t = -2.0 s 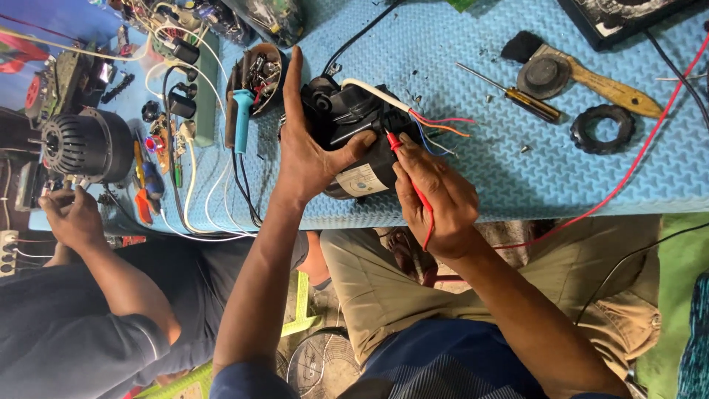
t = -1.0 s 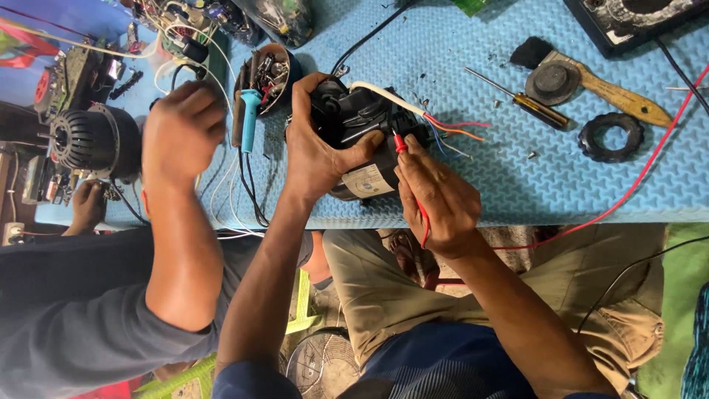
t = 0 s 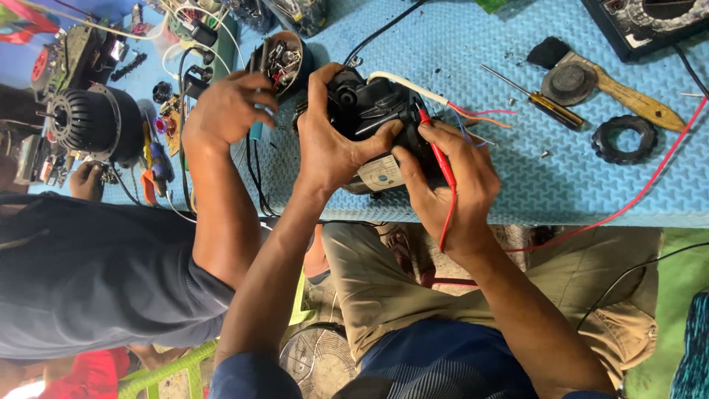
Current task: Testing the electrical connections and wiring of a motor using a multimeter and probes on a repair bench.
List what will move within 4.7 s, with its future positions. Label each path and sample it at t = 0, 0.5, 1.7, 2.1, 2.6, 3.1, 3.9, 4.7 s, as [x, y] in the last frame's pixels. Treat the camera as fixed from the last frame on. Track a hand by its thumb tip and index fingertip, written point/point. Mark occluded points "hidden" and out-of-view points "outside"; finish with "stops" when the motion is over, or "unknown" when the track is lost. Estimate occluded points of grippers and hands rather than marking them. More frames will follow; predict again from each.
black electric motor with wires: [374, 133] [378, 133] [387, 136] [391, 133] [390, 133] [384, 132] [397, 123] [370, 127]
red multimeter probe: [436, 150] [431, 150] [504, 184] [505, 185] [492, 206] [407, 199] [388, 156] [389, 135]
left hand: [396, 126]/[347, 77] [398, 124]/[345, 77] [398, 126]/[366, 68] [400, 119]/[373, 61] [401, 122]/[369, 66] [402, 121]/[357, 68] [269, 78]/[269, 90] [379, 141]/[352, 98]
right hand: [401, 148]/[422, 132] [411, 138]/[419, 131] [491, 172]/[491, 165] [490, 175]/[492, 171] [491, 201]/[481, 195] [407, 198]/[401, 184] [385, 164]/[377, 148] [391, 150]/[377, 137]

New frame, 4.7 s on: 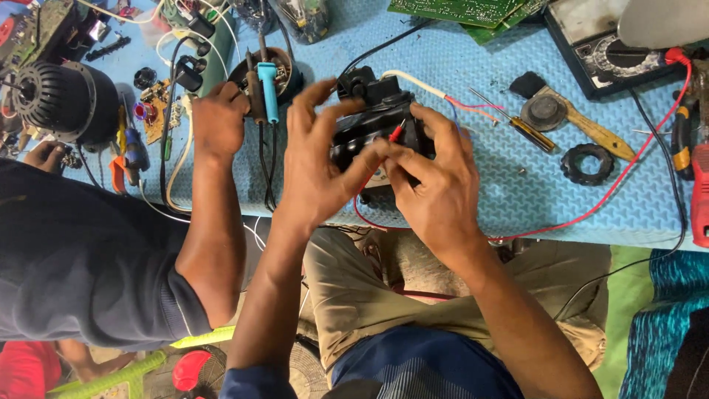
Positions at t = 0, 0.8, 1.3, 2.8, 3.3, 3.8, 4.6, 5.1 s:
red multimeter probe: [390, 141] [376, 124] [381, 133] [377, 134] [348, 133] [427, 198] [429, 223] [422, 119]
screwdriver with yellow and black handle: [514, 121] [514, 121] [514, 121] [536, 132] [469, 215] [433, 183] [338, 185] [329, 108]
left hand: [382, 144]/[360, 103] [361, 130]/[367, 127] [369, 136]/[372, 136] [365, 138]/[366, 133] [340, 143]/[343, 138] [415, 212]/[416, 201] [339, 165]/[351, 168] [329, 116]/[345, 94]
right hand: [389, 155]/[379, 141] [403, 148]/[417, 108] [409, 159]/[418, 129] [540, 144]/[532, 133] [478, 217]/[465, 205] [431, 202]/[430, 202] [442, 219]/[430, 209] [393, 108]/[415, 90]

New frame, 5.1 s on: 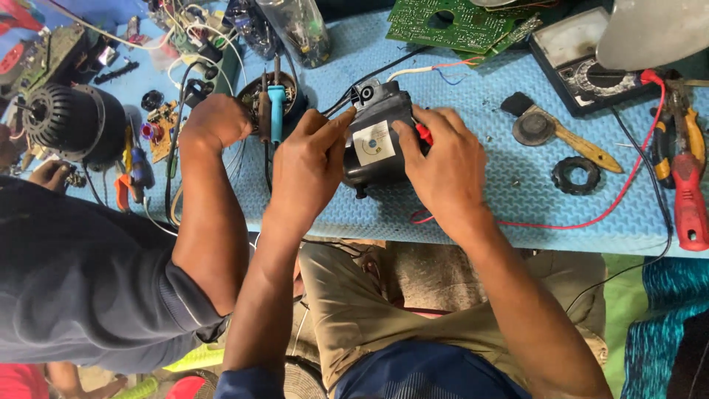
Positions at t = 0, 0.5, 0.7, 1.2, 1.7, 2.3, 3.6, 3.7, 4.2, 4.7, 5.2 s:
black electric motor with wires: [380, 135] [382, 151] [383, 150] [383, 154] [386, 153] [388, 156] [397, 153] [398, 153] [396, 156] [397, 155] [402, 154]
red multimeter probe: [424, 134] [439, 183] [441, 184] [446, 200] [451, 212] [472, 202] [444, 154] stops
screwdriver with yellow and black handle: [338, 124] [362, 147] [366, 145] [371, 158] [370, 164] [376, 168] [383, 165] [384, 165] [385, 167] [383, 168] [387, 163]
left hand: [338, 131]/[352, 112] [353, 159]/[374, 148] [356, 162]/[372, 148] [363, 164]/[380, 157] [376, 167]/[367, 173] [376, 172]/[367, 175] [378, 166]/[360, 177] [379, 167]/[360, 178] [380, 171]/[356, 186] [379, 170]/[360, 179] [379, 167]/[364, 174]
right hand: [397, 124]/[417, 108] [414, 168]/[425, 137] [414, 172]/[424, 138] [419, 184]/[425, 152] [421, 190]/[429, 157] [433, 196]/[452, 171] [485, 162]/[452, 154] [483, 162]/[453, 156] [481, 170]/[463, 161] [465, 145]/[448, 148] [480, 157]/[462, 165]

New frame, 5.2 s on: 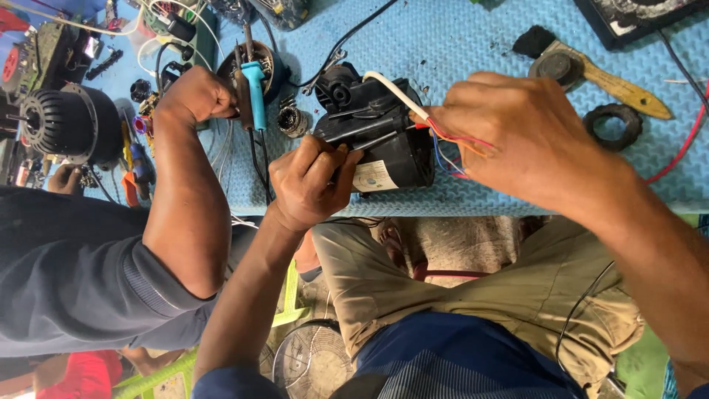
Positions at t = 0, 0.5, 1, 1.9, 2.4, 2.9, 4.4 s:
red multimeter probe: [424, 126] [423, 138] [419, 131] [418, 129] [420, 137] [417, 140] [425, 136]
right hand: [473, 124]/[451, 137] [442, 145]/[418, 131] [452, 142]/[429, 126] [458, 154]/[463, 151] [441, 149]/[415, 132] [418, 142]/[416, 132] [427, 146]/[424, 132]

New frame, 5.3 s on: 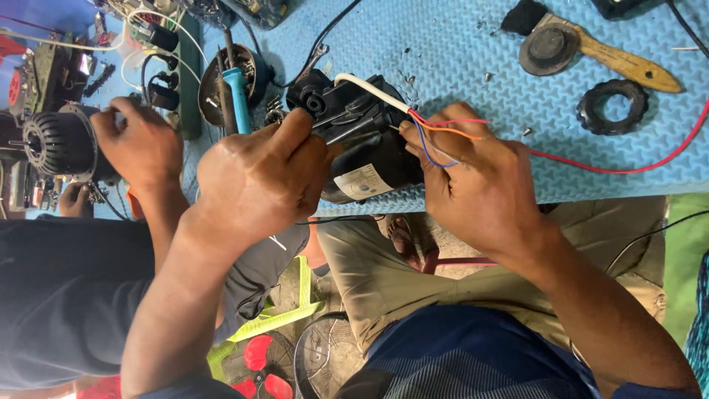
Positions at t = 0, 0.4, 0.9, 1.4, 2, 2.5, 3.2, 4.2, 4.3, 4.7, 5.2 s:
black electric motor with wires: [360, 139] [368, 141] [371, 142] [356, 131] [353, 120] [360, 123] [361, 126] [351, 123] [352, 124] [358, 127] [352, 129]
red multimeter probe: [403, 133] [409, 134] [426, 149] [431, 168] [432, 121] [402, 103] [402, 105] [395, 112] [395, 113] [450, 104] [428, 97]
screwdriver with yellow and black handle: [330, 141] [340, 134] [346, 134] [349, 150] [344, 139] [345, 140] [347, 144] [344, 139] [345, 139] [346, 147] [342, 150]
left hand: [334, 142]/[309, 165] [323, 131]/[309, 162] [339, 132]/[311, 156] [344, 153]/[330, 174] [337, 141]/[328, 161] [339, 146]/[329, 160] [340, 146]/[332, 161] [339, 144]/[334, 150] [339, 143]/[332, 152] [339, 149]/[334, 158] [340, 151]/[331, 165]
right hand: [432, 141]/[408, 136] [419, 139]/[407, 125] [407, 165]/[411, 125] [396, 165]/[405, 129] [427, 121]/[408, 95] [416, 94]/[401, 90] [423, 83]/[403, 98] [424, 118]/[401, 112] [400, 115]/[406, 124] [426, 118]/[429, 106] [436, 119]/[437, 66]

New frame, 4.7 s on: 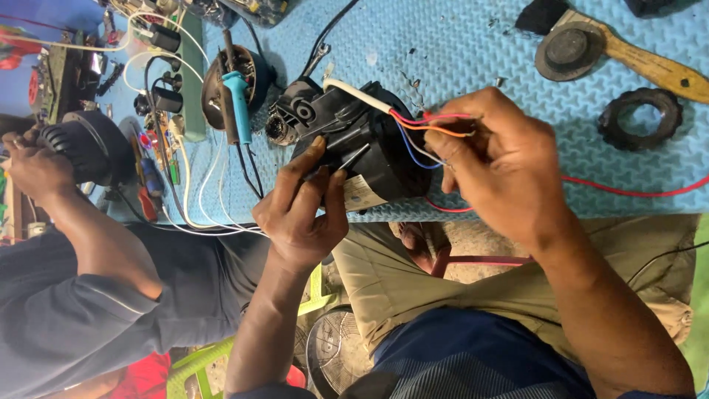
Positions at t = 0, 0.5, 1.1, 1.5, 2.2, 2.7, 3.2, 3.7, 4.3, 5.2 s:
red multimeter probe: [452, 125] [427, 119] [403, 148] [399, 142] [500, 143] [402, 134] [407, 134] [399, 134] [391, 133] [408, 144]
left hand: [335, 170]/[330, 179] [336, 173]/[327, 187] [337, 174]/[328, 186] [337, 173]/[327, 184] [332, 164]/[324, 175] [330, 162]/[324, 176] [331, 162]/[324, 176] [333, 166]/[325, 177] [333, 171]/[326, 182] [335, 176]/[325, 192]
right hand: [426, 140]/[429, 128] [437, 143]/[437, 86] [425, 150]/[396, 137] [427, 140]/[385, 133] [463, 128]/[448, 111] [403, 127]/[391, 127] [410, 106]/[391, 125] [408, 105]/[385, 128] [406, 129]/[388, 136] [439, 135]/[402, 127]

